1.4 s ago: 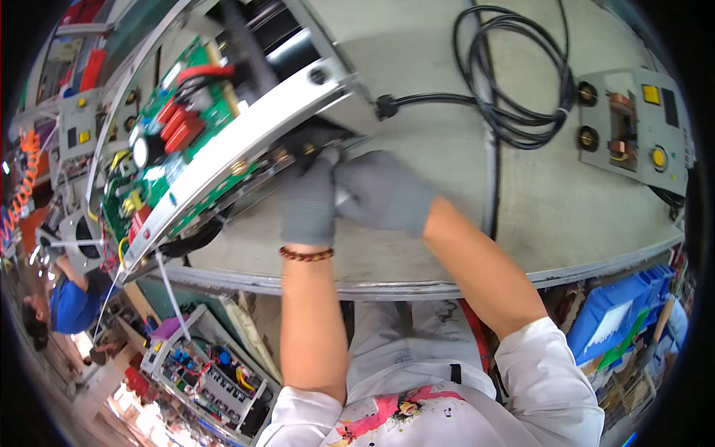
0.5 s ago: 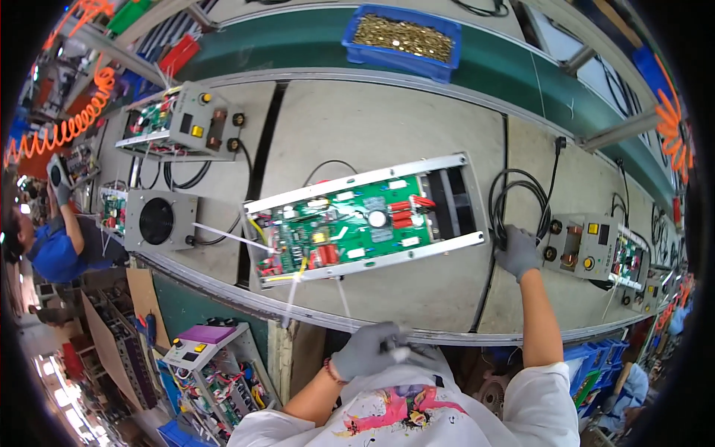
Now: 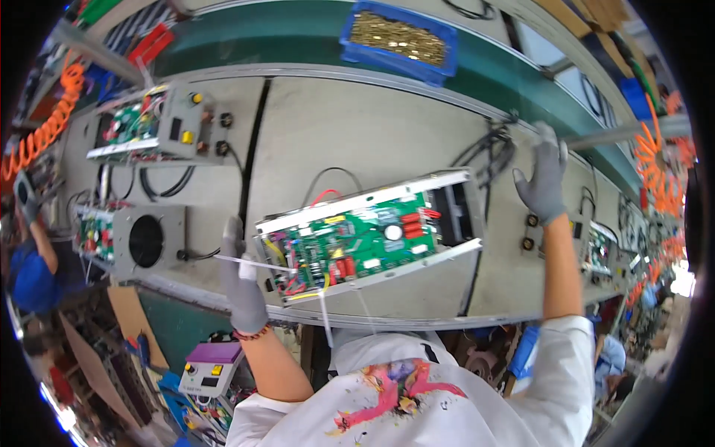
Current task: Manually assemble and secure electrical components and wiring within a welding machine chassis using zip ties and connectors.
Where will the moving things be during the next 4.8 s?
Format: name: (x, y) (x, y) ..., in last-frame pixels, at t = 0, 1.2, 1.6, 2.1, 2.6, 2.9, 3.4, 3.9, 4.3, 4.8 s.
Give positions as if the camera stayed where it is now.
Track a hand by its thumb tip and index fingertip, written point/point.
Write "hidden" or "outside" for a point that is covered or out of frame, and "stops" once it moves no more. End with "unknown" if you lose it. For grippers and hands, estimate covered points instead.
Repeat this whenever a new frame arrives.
open welding machine chassis with green circuit board: (369, 235) (379, 242) (397, 224) (394, 243) (402, 234) stops
coiled black power cord: (489, 154) (363, 204) stops
red and black twisted wire with white connectors: hidden hidden hidden hidden hidden hidden hidden hidden (567, 389) (516, 420)
left hand: (247, 252)/(234, 225) (312, 307)/(325, 308) (296, 249)/(291, 230) (285, 192)/(301, 178) (285, 297)/(279, 290) (342, 301)/(333, 293) (502, 396)/(509, 389) (531, 399)/(526, 393) (562, 394)/(557, 389) (529, 403)/(540, 395)
right hand: (519, 172)/(521, 155) (455, 164)/(436, 157) (542, 229)/(531, 215) (479, 267)/(460, 255) (492, 233)/(496, 219) (498, 411)/(496, 411) (502, 395)/(498, 396) (516, 407)/(514, 407) (480, 421)/(477, 426) (531, 424)/(534, 419)

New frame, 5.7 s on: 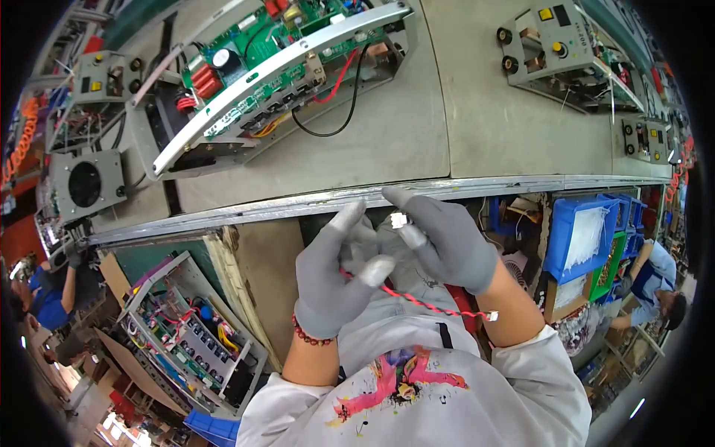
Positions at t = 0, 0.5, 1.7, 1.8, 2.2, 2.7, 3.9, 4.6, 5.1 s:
red and black twisted wire with white connectors: (416, 302) (406, 237) (419, 225) (424, 219) (425, 100) (411, 148) (403, 153) (397, 226) (353, 200)
red, blue and black twisted wire with white connectors: (402, 221) (379, 195) (385, 145) (382, 137) (396, 85) (398, 70) (352, 91) (344, 101) (344, 101)
left hand: (381, 257)/(362, 218) (361, 188)/(362, 173) (354, 114)/(370, 101) (351, 109)/(367, 97) (341, 101)/(335, 71) (358, 111)/(336, 57) (327, 105)/(325, 63) (334, 190)/(329, 181) (344, 205)/(325, 180)
right hand: (403, 232)/(394, 191) (388, 185)/(381, 167) (376, 119)/(384, 93) (373, 116)/(377, 89) (380, 68)/(380, 52) (376, 56)/(379, 41) (353, 72)/(345, 55) (441, 215)/(414, 184) (422, 186)/(392, 201)

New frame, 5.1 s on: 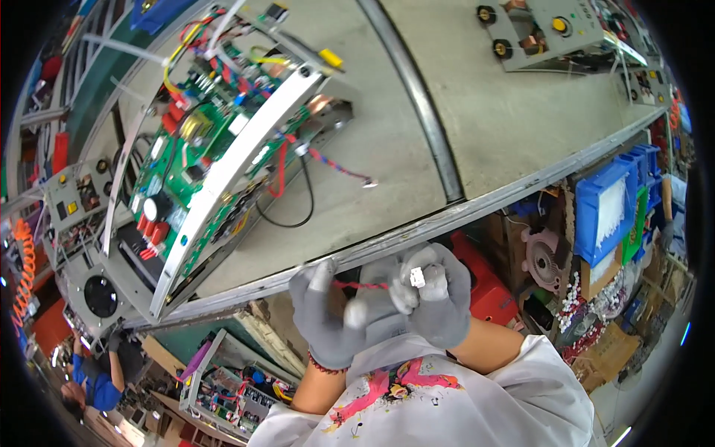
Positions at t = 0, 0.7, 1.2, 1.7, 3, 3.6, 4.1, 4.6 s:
red and black twisted wire with white connectors: (369, 286) (365, 281) (361, 245) (326, 276) (285, 174) (285, 190) (270, 204) (277, 266)
left hand: (360, 285)/(334, 264) (383, 296)/(373, 251) (332, 301)/(326, 283) (304, 282)/(305, 266) (244, 171)/(238, 81) (226, 183)/(209, 118) (223, 177)/(211, 125) (316, 249)/(259, 220)
right hand: (439, 264)/(409, 277) (456, 202)/(426, 203) (421, 213)/(429, 158) (321, 295)/(316, 271) (259, 179)/(257, 160) (298, 202)/(285, 170) (293, 225)/(279, 200) (372, 294)/(364, 277)

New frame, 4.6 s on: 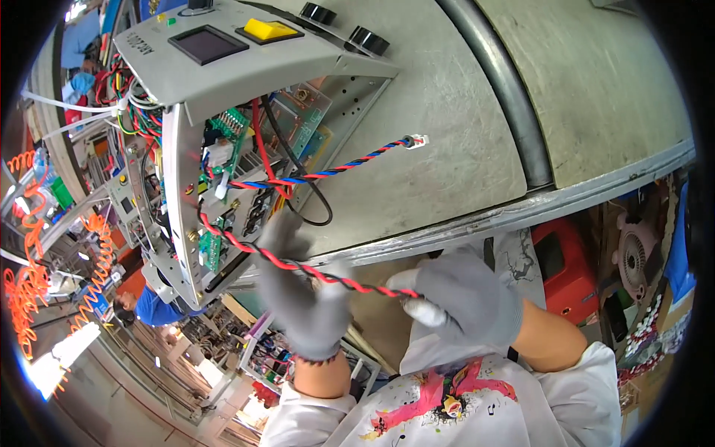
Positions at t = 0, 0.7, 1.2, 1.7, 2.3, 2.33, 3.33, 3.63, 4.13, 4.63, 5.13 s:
open welding machine chassis with green circuit board: (240, 140) (237, 138) (271, 174) (250, 170) stops
red and black twisted wire with white connectors: (302, 268) (318, 264) hidden hidden (329, 176) (332, 179) (345, 149) (345, 151) (338, 149) hidden hidden
left hand: (344, 253)/(280, 219) (285, 252)/(264, 240) (129, 117)/(134, 97) (255, 106)/(269, 76) (258, 116)/(258, 106) (260, 117)/(259, 105) (264, 130)/(267, 114) (265, 135)/(268, 118) (265, 138)/(271, 118) (268, 140)/(274, 123) (236, 126)/(243, 105)
right hand: (410, 307)/(403, 287) (355, 156)/(343, 131) (334, 127)/(323, 109) (304, 121)/(293, 101) (325, 147)/(308, 122) (328, 150)/(311, 124) (331, 171)/(321, 131) (334, 170)/(314, 134) (312, 166)/(300, 131) (304, 160)/(288, 129) (313, 152)/(303, 132)

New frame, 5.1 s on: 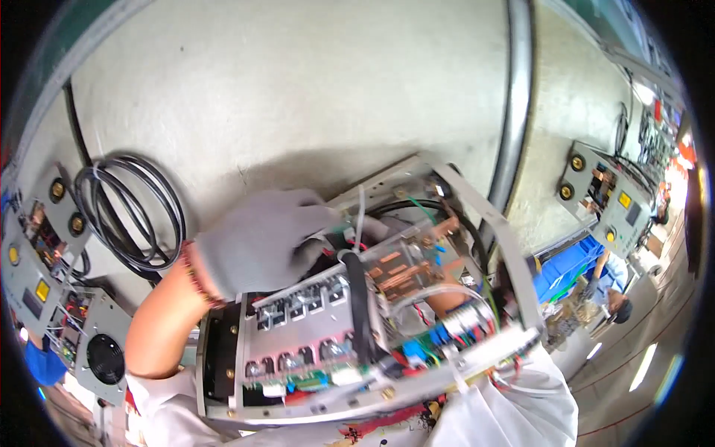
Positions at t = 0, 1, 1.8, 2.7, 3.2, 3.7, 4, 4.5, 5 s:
open welding machine chassis with green circuit board: (369, 307) (364, 280) (382, 300) stops
red, blue and black twisted wire with white connectors: hidden (399, 323) hidden (381, 293) (375, 298) (368, 292) (372, 280) stops
left hand: (317, 245)/(341, 225) (287, 400)/(265, 259) (406, 267)/(433, 259) (364, 272)/(389, 255) (361, 280)/(379, 259) (363, 281)/(376, 263) (358, 270)/(378, 252) (365, 278)/(376, 259) (366, 276)/(376, 260)
right hand: (372, 267)/(366, 247) (412, 299)/(430, 282) (390, 297)/(389, 261) (389, 319)/(386, 279) (384, 331)/(379, 289) (388, 337)/(383, 294) (385, 334)/(379, 289) (385, 331)/(379, 283) (386, 333)/(379, 283)

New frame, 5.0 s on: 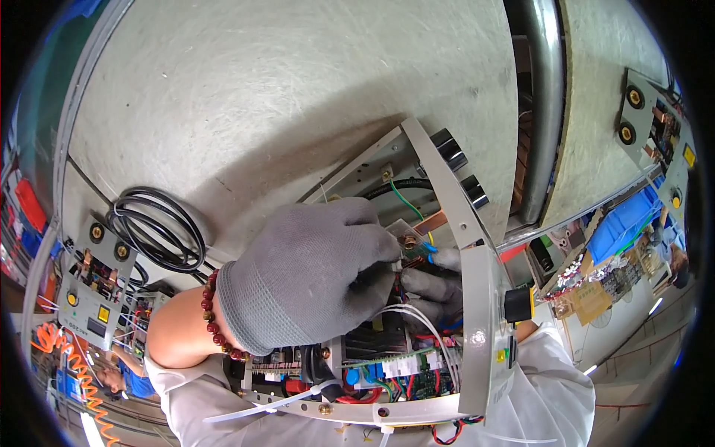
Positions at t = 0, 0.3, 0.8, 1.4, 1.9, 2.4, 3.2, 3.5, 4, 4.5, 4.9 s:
red and black twisted wire with white connectors: (443, 321) (443, 321) (443, 321) (443, 321) (443, 321) (443, 321) (388, 325) (387, 270) (407, 322) (406, 330) (416, 341)
red, blue and black twisted wire with white connectors: (404, 265) (399, 268) (399, 276) (393, 267) hidden hidden (446, 325) stops
white zip tie: hidden hidden hidden hidden hidden hidden hidden (635, 262) (480, 272) (451, 301) (424, 325)
left hand: (382, 274)/(392, 257) (377, 271)/(387, 254) (380, 280)/(388, 260) (375, 255)/(381, 220) (282, 261)/(276, 186) (263, 374)/(230, 376) (417, 287)/(379, 290) (426, 249)/(419, 240) (437, 324)/(432, 288) (427, 321)/(405, 312) (410, 349)/(387, 353)
right hand: (419, 322)/(407, 272) (418, 324)/(408, 274) (418, 330)/(408, 278) (406, 323)/(396, 268) (378, 304)/(370, 261) (619, 213)/(623, 210) (639, 233)/(639, 230) (632, 262)/(634, 250) (499, 282)/(497, 275) (471, 300)/(473, 297) (447, 318)/(449, 324)

